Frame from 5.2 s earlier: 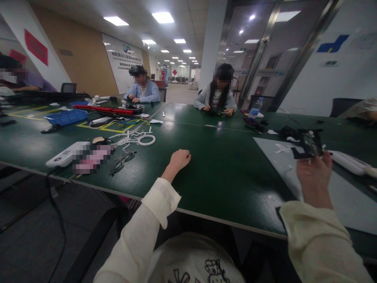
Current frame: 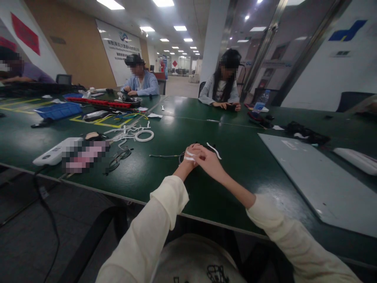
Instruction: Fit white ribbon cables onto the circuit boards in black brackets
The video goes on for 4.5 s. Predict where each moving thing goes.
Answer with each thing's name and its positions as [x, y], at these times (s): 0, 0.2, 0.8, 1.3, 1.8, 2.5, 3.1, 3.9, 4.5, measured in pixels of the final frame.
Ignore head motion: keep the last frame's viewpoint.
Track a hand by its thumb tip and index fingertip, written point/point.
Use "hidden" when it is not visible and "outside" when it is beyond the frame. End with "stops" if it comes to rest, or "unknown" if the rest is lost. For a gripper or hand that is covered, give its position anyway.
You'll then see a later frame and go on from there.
circuit board in black bracket: [208, 154] [208, 152] [209, 157] [207, 156] [206, 157] [199, 141] [201, 139] [215, 156] [216, 159]
flat grey metal panel: [321, 178] [321, 178] [321, 178] [321, 178] [313, 178] [285, 169] [248, 168] [214, 166] [212, 165]
white ribbon strip: [190, 153] [192, 153] [193, 154] [192, 156] [192, 156] [181, 148] [181, 147] [197, 157] [200, 162]
white ribbon strip: [190, 159] [191, 159] [189, 161] [188, 162] [188, 162] [178, 156] [178, 154] [193, 163] [193, 167]
left hand: [203, 153]/[204, 150] [202, 152]/[204, 148] [205, 151]/[203, 148] [209, 163]/[204, 151] [209, 164]/[202, 153] [201, 146]/[194, 140] [202, 146]/[194, 138] [216, 162]/[208, 151] [216, 165]/[212, 155]
right hand: [195, 156]/[191, 150] [193, 158]/[193, 150] [225, 142]/[227, 136] [261, 154]/[269, 152] [257, 151]/[257, 148] [239, 150]/[235, 150] [214, 165]/[208, 165] [205, 194]/[198, 194] [204, 197]/[198, 198]

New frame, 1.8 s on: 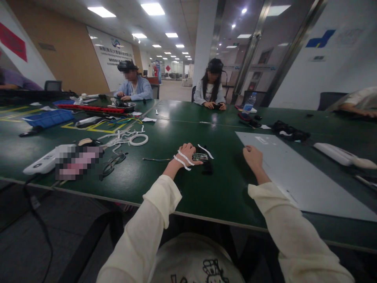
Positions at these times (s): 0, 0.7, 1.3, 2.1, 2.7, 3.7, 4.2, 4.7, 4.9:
circuit board in black bracket: [199, 157] [191, 142] [193, 141] [207, 155] [208, 159] stops
flat grey metal panel: [292, 171] [267, 163] [235, 164] [204, 164] stops
white ribbon strip: [186, 157] [174, 150] [174, 149] [190, 158] [193, 162] [192, 160] [203, 152] stops
white ribbon strip: [182, 163] [172, 157] [172, 156] [186, 164] [187, 168] [186, 165] [201, 160] stops
left hand: [202, 164]/[195, 154] [194, 147]/[186, 141] [194, 147]/[187, 140] [208, 162]/[201, 152] [208, 165]/[204, 156] [206, 163]/[204, 153] [209, 149]/[209, 147] stops
right hand: [246, 149]/[246, 147] [229, 150]/[226, 149] [206, 164]/[200, 165] [197, 191]/[191, 191] [196, 194]/[191, 196] [202, 181]/[194, 179] [224, 154]/[221, 150] [217, 157]/[216, 152] [218, 157]/[217, 152]

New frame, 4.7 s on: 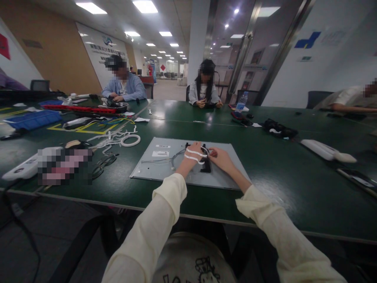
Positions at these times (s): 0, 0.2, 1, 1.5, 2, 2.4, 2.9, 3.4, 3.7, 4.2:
white ribbon strip: [195, 153] [195, 152] [196, 153] [196, 152] [196, 152] [196, 152] [195, 152] [195, 154] [196, 154] [204, 156]
white ribbon strip: [194, 159] [194, 159] [194, 159] [194, 159] [195, 157] [195, 157] [194, 157] [193, 161] [194, 161] [180, 159]
left hand: [200, 150]/[200, 145] [200, 150]/[201, 145] [200, 150]/[200, 146] [201, 150]/[202, 148] [201, 151]/[201, 148] [202, 151]/[201, 149] [202, 151]/[201, 149] [200, 147]/[200, 140] [200, 147]/[201, 142] [201, 143]/[202, 160]
right hand: [209, 156]/[208, 151] [210, 156]/[208, 151] [213, 152]/[210, 152] [215, 154]/[211, 155] [213, 158]/[209, 159] [211, 159]/[207, 157] [212, 161]/[210, 162] [209, 152]/[207, 157] [206, 154]/[207, 160] [214, 153]/[217, 161]

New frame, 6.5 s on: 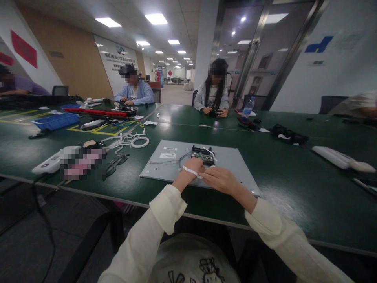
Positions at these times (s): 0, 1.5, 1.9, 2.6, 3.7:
flat grey metal panel: [199, 166] [199, 166] [199, 166] [199, 166] [225, 159]
white ribbon strip: [193, 172] [183, 155] [185, 154] [185, 157] [206, 144]
right hand: [205, 180]/[200, 176] [190, 162]/[188, 162] [187, 163]/[186, 163] [185, 168]/[186, 169] [196, 161]/[196, 152]

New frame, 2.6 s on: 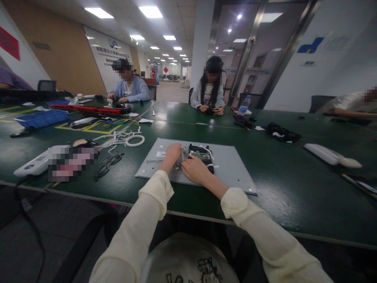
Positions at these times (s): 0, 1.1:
flat grey metal panel: [195, 164] [223, 158]
white ribbon strip: [183, 156] [204, 142]
left hand: [182, 149]/[180, 150] [176, 144]/[174, 148]
right hand: [183, 167]/[184, 168] [194, 159]/[194, 150]

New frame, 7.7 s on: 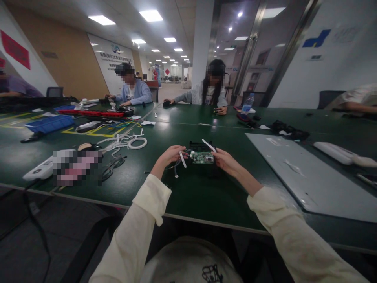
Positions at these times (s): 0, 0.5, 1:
left hand: [186, 147]/[186, 150] [192, 154]/[189, 153] [189, 151]/[187, 154]
right hand: [211, 154]/[209, 151] [209, 157]/[206, 153] [290, 159]/[293, 161]

